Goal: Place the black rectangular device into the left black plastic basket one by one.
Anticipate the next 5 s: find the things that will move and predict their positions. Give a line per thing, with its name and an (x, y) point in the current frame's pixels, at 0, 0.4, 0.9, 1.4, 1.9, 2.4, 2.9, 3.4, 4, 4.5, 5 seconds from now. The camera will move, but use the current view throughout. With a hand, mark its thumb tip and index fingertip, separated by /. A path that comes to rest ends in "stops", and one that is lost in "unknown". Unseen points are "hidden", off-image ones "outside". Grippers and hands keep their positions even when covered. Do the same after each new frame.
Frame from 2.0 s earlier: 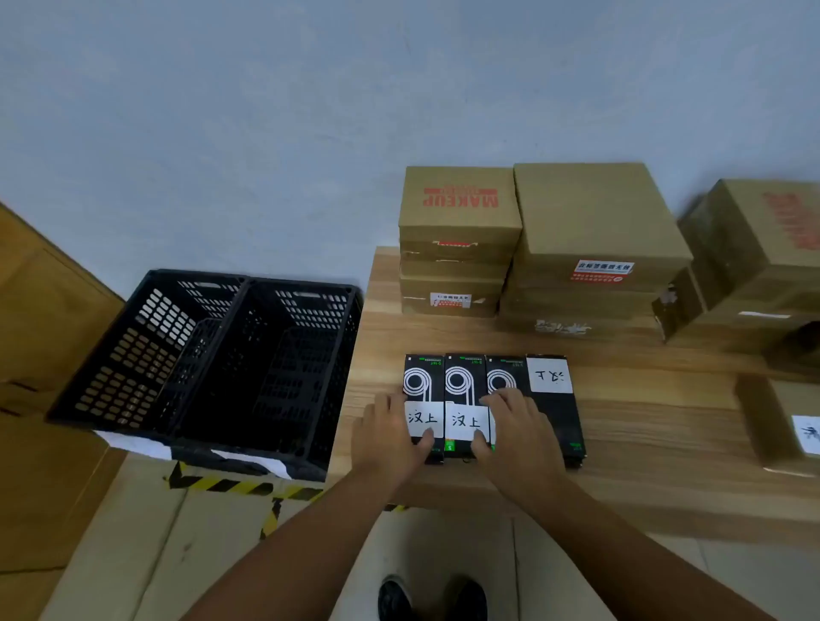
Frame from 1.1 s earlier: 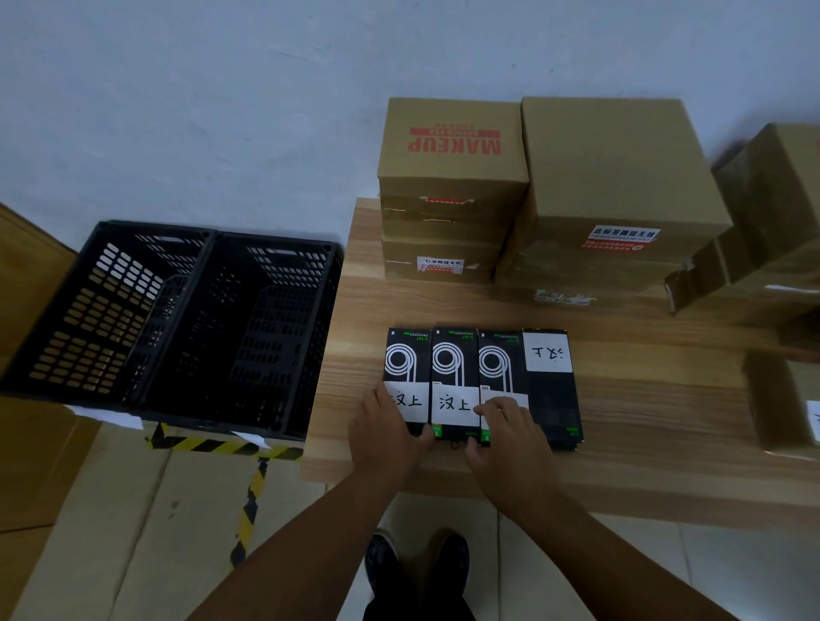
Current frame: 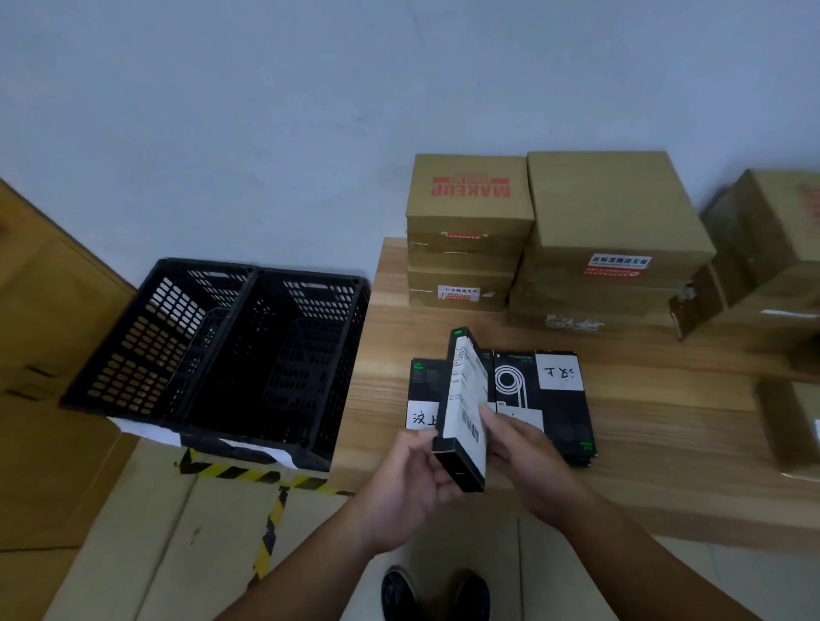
flat black box with white labels: (464, 408) (474, 415) (421, 451) (301, 459) (125, 454) (59, 390) (19, 340) (77, 345) (162, 393) (168, 396) (169, 396)
left hand: (437, 434)/(470, 431) (419, 449)/(428, 434) (369, 500)/(376, 486) (173, 521)/(172, 500) outside outside outside outside/(4, 338) (66, 358)/(77, 353) (62, 359)/(75, 356) (34, 357)/(50, 353)
right hand: (480, 413)/(463, 414) (494, 419)/(495, 401) (440, 471)/(451, 435) (320, 478)/(330, 440) (133, 473)/(146, 444) (70, 402)/(81, 381) (22, 355)/(35, 338) (77, 357)/(95, 346) (164, 402)/(179, 396) (154, 406)/(182, 401) (135, 388)/(167, 394)

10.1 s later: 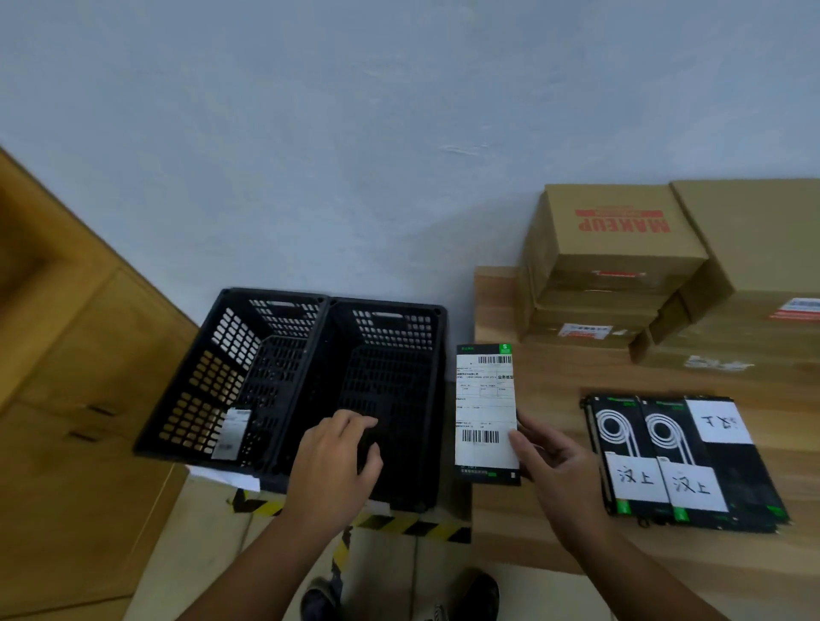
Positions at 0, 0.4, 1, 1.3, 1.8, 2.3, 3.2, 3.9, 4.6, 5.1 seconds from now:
flat black box with white labels and green corner: (486, 414) (349, 421) (168, 440) (146, 418) (129, 391) (112, 391) (224, 425) stops
left hand: (371, 446)/(368, 425) (219, 458)/(221, 436) (51, 475)/(58, 454) (42, 459)/(47, 439) (33, 407)/(42, 393) (24, 385)/(37, 372) (145, 397)/(152, 387) (123, 399)/(130, 387) (96, 365)/(115, 351) (238, 447)/(260, 427)
right hand: (510, 440)/(511, 415) (366, 449)/(369, 426) (179, 467)/(191, 440) (154, 442)/(181, 412) (141, 411)/(153, 387) (118, 414)/(126, 395) (227, 435)/(240, 427) (211, 427)/(229, 423) (101, 389)/(129, 361) (253, 502)/(277, 477)

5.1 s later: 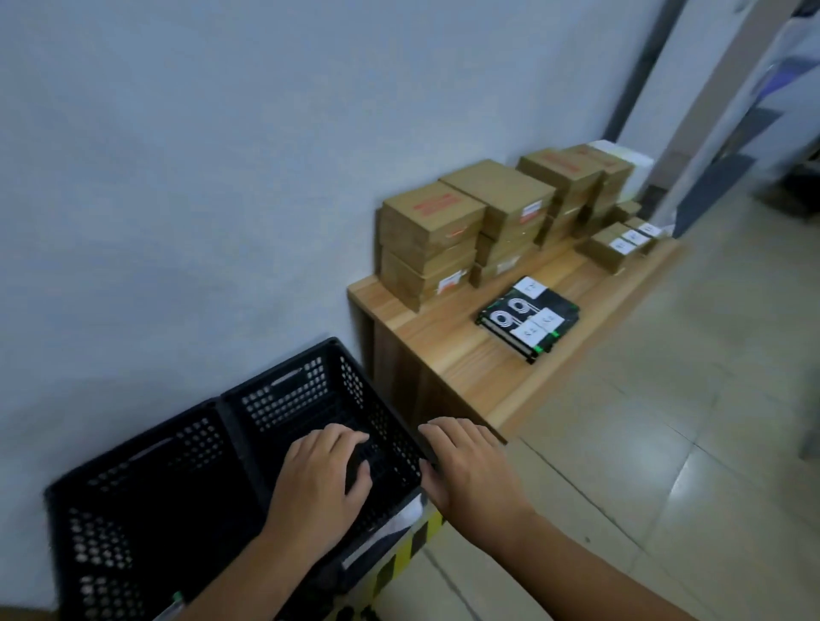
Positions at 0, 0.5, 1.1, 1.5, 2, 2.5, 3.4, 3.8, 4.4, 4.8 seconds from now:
flat black box with cable picture: (516, 328) (516, 328) (516, 328) (516, 328) (507, 322) (515, 314) (513, 312) (492, 332) (435, 396) (366, 490)
left hand: (368, 465)/(368, 441) (513, 384)/(506, 367) (504, 325)/(499, 316) (503, 329)/(495, 322) (489, 347)/(480, 344) (495, 342)/(485, 339) (502, 356)/(488, 353) (477, 389)/(462, 384) (417, 488)/(396, 477) outside/(321, 611)
right hand: (425, 471)/(423, 442) (572, 380)/(571, 365) (544, 326)/(544, 317) (519, 326)/(518, 314) (517, 345)/(510, 313) (525, 336)/(519, 315) (537, 317)/(526, 307) (518, 333)/(505, 325) (467, 394)/(447, 379) (408, 486)/(382, 467)

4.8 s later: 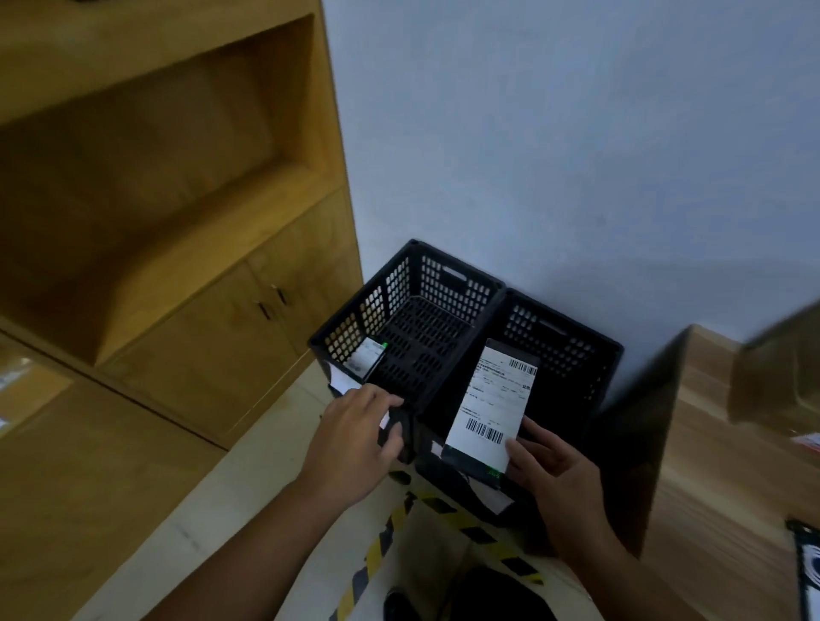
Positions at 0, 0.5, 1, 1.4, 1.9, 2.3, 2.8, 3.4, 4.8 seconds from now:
flat black box with cable picture: (492, 410) (405, 356) (362, 310) (342, 289) (337, 283) (348, 287) (364, 344) (366, 362) (372, 352)
left hand: (398, 425)/(400, 404) (325, 367)/(328, 352) (282, 295)/(287, 284) (277, 247)/(289, 245) (291, 251)/(299, 243) (299, 254)/(307, 248) (305, 308)/(310, 303) (298, 317)/(304, 313) (446, 344)/(467, 338)
right hand: (512, 451)/(518, 420) (414, 379)/(424, 358) (369, 331)/(379, 311) (337, 306)/(355, 292) (330, 297)/(348, 286) (346, 300)/(360, 290) (363, 353)/(373, 348) (362, 372)/(369, 370) (485, 380)/(526, 386)

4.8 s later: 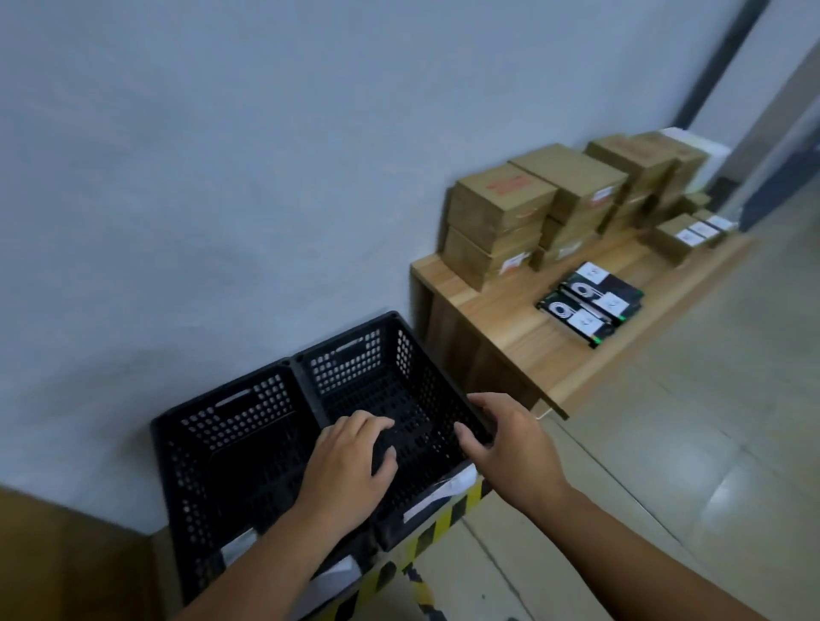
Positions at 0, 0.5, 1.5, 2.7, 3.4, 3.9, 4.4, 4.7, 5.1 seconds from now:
flat black box with cable picture: (574, 318) (574, 318) (570, 308) (572, 300) (551, 293) (522, 324) (445, 396) (398, 431) (334, 460)
left hand: (395, 444)/(395, 421) (567, 386)/(559, 368) (537, 318)/(528, 314) (543, 308)/(536, 306) (540, 314)/(524, 311) (506, 377)/(488, 373) (422, 496)/(399, 489) (365, 560)/(343, 551) (298, 590)/(277, 581)
right hand: (457, 424)/(469, 394) (638, 379)/(640, 357) (571, 326)/(571, 303) (589, 307)/(583, 302) (575, 297)/(566, 291) (545, 327)/(536, 320) (478, 396)/(467, 387) (431, 427)/(418, 418) (367, 450)/(354, 444)

